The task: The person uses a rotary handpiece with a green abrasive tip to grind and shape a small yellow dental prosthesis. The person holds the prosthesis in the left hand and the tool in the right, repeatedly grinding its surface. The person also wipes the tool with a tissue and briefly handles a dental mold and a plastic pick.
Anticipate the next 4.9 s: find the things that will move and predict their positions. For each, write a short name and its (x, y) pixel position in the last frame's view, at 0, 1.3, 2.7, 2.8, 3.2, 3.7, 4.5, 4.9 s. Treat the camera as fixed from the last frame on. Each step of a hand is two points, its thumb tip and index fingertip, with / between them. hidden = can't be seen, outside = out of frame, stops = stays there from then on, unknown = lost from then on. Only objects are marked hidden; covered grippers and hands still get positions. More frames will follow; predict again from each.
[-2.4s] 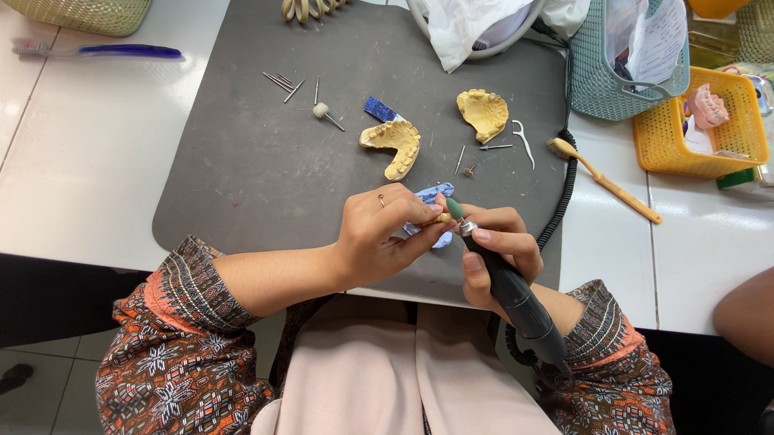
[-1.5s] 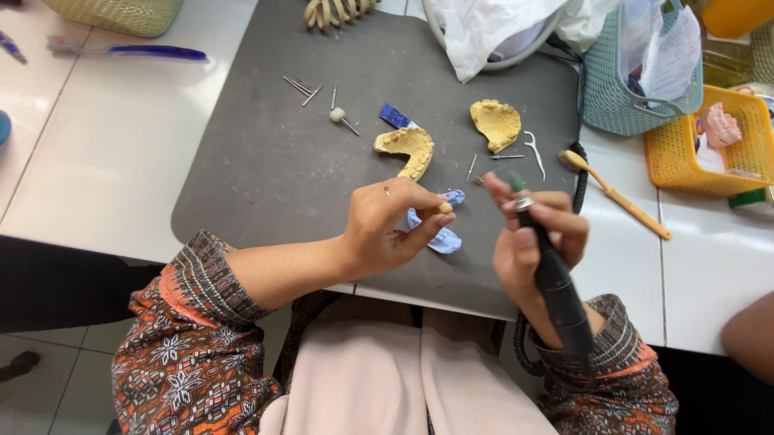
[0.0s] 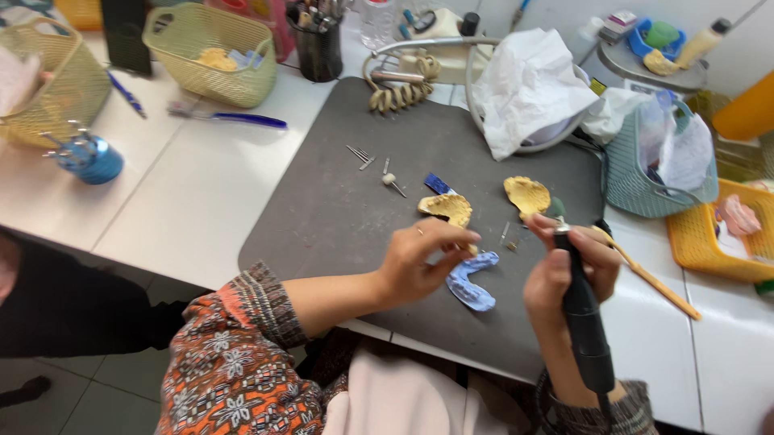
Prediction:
black rotary handpiece with green tip: (580, 308) (561, 368) (560, 376) (566, 376) stops
small yellow dental prosthesis: (472, 249) (475, 284) (488, 288) (491, 293) stops
left hand: (469, 252)/(472, 235) (475, 293)/(466, 278) (488, 294)/(488, 275) (490, 297)/(490, 277) (492, 310)/(492, 286) stops
right hand: (562, 251)/(579, 238) (518, 324)/(532, 301) (518, 335)/(532, 313) (530, 337)/(543, 313) (536, 356)/(541, 326) (533, 351)/(536, 324) (526, 352)/(535, 326) (530, 344)/(540, 320)

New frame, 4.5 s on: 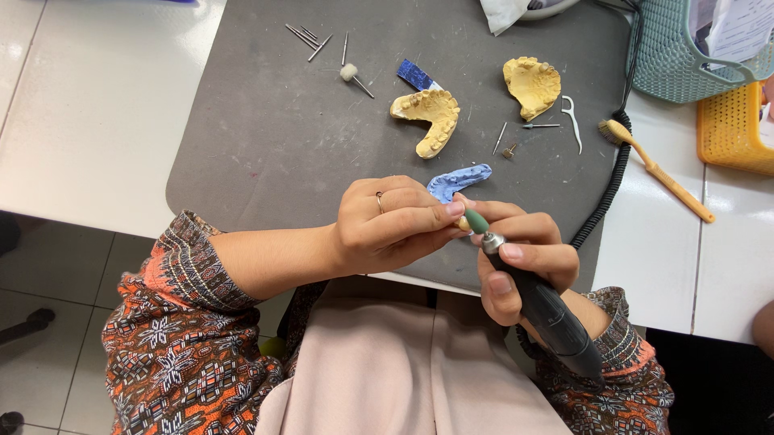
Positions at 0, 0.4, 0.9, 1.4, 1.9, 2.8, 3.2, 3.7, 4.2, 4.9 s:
small yellow dental prosthesis: (463, 224) (466, 220) (465, 218) (460, 214) (463, 216) (461, 220) (461, 223) (458, 227) (457, 224) (451, 208)
left hand: (463, 232)/(461, 208) (465, 226)/(463, 204) (463, 223)/(461, 203) (463, 220)/(454, 203) (464, 222)/(454, 203) (465, 227)/(458, 206) (463, 230)/(456, 206) (456, 234)/(455, 220) (458, 234)/(452, 222) (434, 204)/(458, 219)

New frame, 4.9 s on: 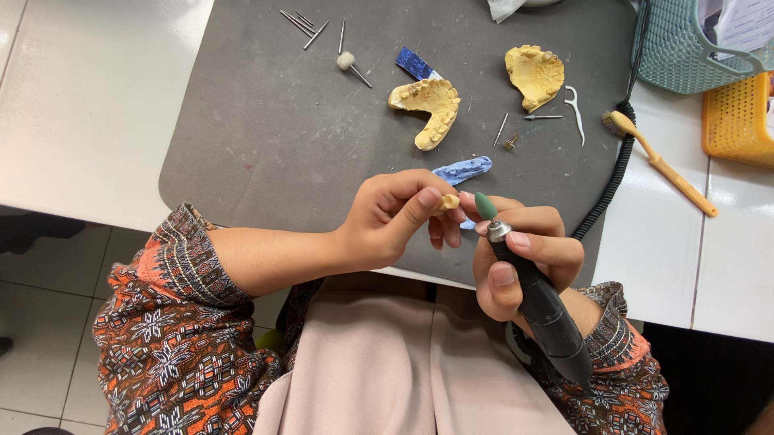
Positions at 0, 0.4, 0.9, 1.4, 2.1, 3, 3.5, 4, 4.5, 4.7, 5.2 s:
black rotary handpiece with green tip: (542, 300) (540, 301) (523, 293) (521, 291) (513, 292) (514, 293) (508, 298) (518, 295) (532, 292) stops
left hand: (431, 197)/(456, 212) (435, 189)/(460, 210) (436, 199)/(454, 207) (438, 204)/(449, 208) (435, 200)/(452, 204) (436, 202)/(452, 202) (438, 204)/(453, 203) (442, 208)/(458, 200) (449, 214)/(459, 199) stops
right hand: (506, 266)/(521, 237) (508, 261)/(524, 234) (483, 247)/(503, 223) (480, 249)/(500, 227) (476, 248)/(496, 226) (476, 251)/(496, 228) (472, 257)/(495, 234) (481, 251)/(502, 230) (496, 250)/(516, 226) (495, 250)/(514, 225) (493, 254)/(511, 229)

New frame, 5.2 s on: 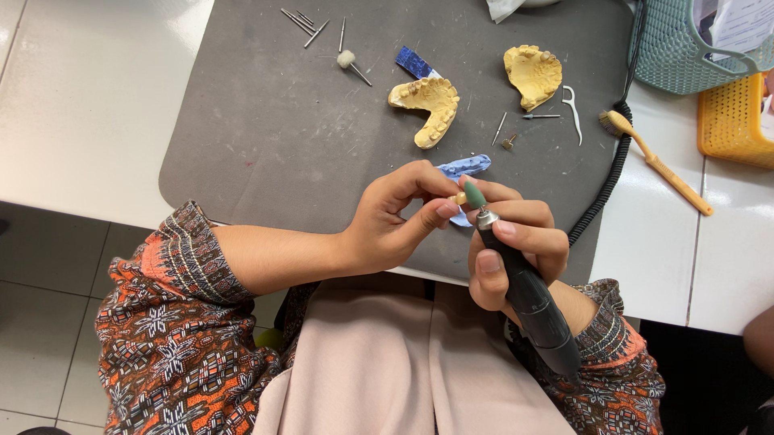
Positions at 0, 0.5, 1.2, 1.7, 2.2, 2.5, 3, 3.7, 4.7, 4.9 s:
black rotary handpiece with green tip: (528, 291) (531, 290) (536, 289) (542, 289) (542, 292) (549, 292) (543, 296) (544, 293) (553, 286) (545, 290)
left hand: (447, 212)/(453, 202) (454, 217)/(456, 203) (455, 216)/(458, 201) (456, 222)/(456, 204) (458, 223)/(457, 207) (460, 224)/(462, 207) (458, 221)/(459, 207) (457, 224)/(458, 207) (455, 210)/(458, 190) (458, 209)/(458, 189)
right hand: (491, 251)/(507, 226) (495, 248)/(512, 223) (500, 248)/(512, 223) (506, 253)/(518, 224) (502, 254)/(514, 229) (513, 257)/(525, 226) (502, 262)/(512, 233) (504, 259)/(512, 233) (532, 261)/(551, 227) (519, 262)/(537, 232)

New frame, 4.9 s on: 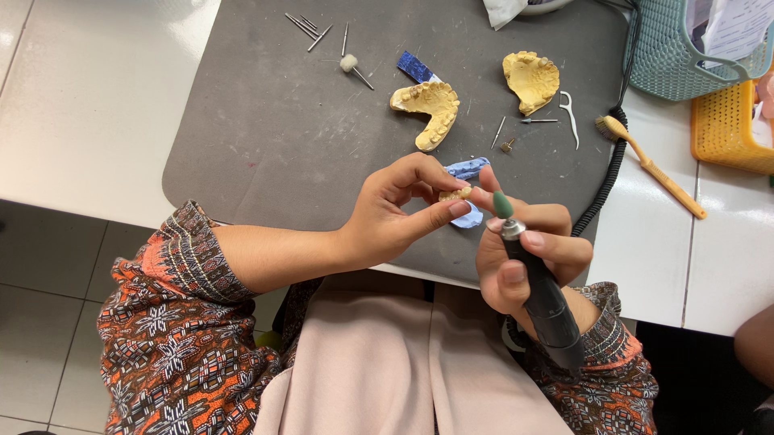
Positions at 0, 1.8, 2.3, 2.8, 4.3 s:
black rotary handpiece with green tip: (542, 290) (619, 200) (623, 200) (622, 205) (556, 196)
smaller yellow V-shaped dental cast: hidden outside outside hidden (394, 170)
right hand: (517, 263)/(534, 234) (594, 139)/(602, 127) (606, 146)/(614, 136) (598, 149)/(609, 134) (517, 142)/(526, 122)

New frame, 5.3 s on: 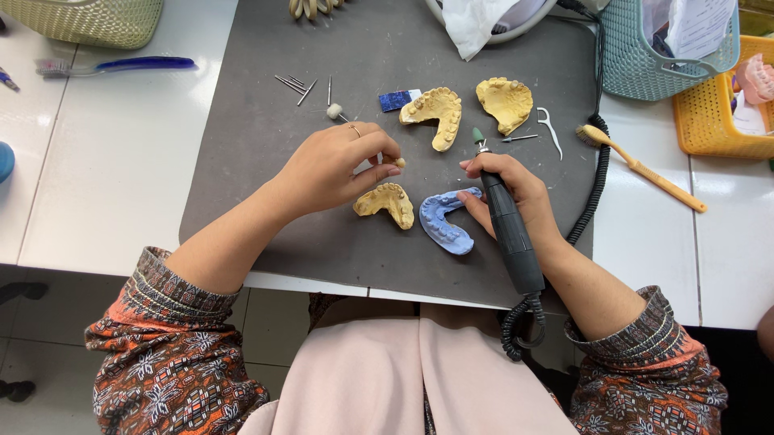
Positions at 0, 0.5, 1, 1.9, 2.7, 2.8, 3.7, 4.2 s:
black rotary handpiece with green tip: (508, 222) (507, 235) (495, 240) (627, 196) (595, 203) (618, 197) (613, 195) (611, 193)
small yellow dental prosthesis: (399, 162) (397, 160) (399, 165) (405, 175) (390, 151) (391, 156) (395, 180) (403, 183)
blue dental mold: (444, 220) (440, 226) (449, 224) (521, 178) stops
left hand: (398, 173)/(390, 161) (393, 168)/(386, 158) (396, 173)/(389, 163) (400, 181)/(397, 172) (397, 163)/(401, 150) (399, 167)/(404, 154) (393, 186)/(410, 161) (398, 193)/(420, 172)
right hand: (461, 196)/(470, 167) (461, 207)/(467, 181) (466, 209)/(466, 187) (586, 141)/(596, 129) (553, 147)/(554, 137) (582, 135)/(582, 129) (576, 133)/(583, 126) (573, 133)/(580, 125)

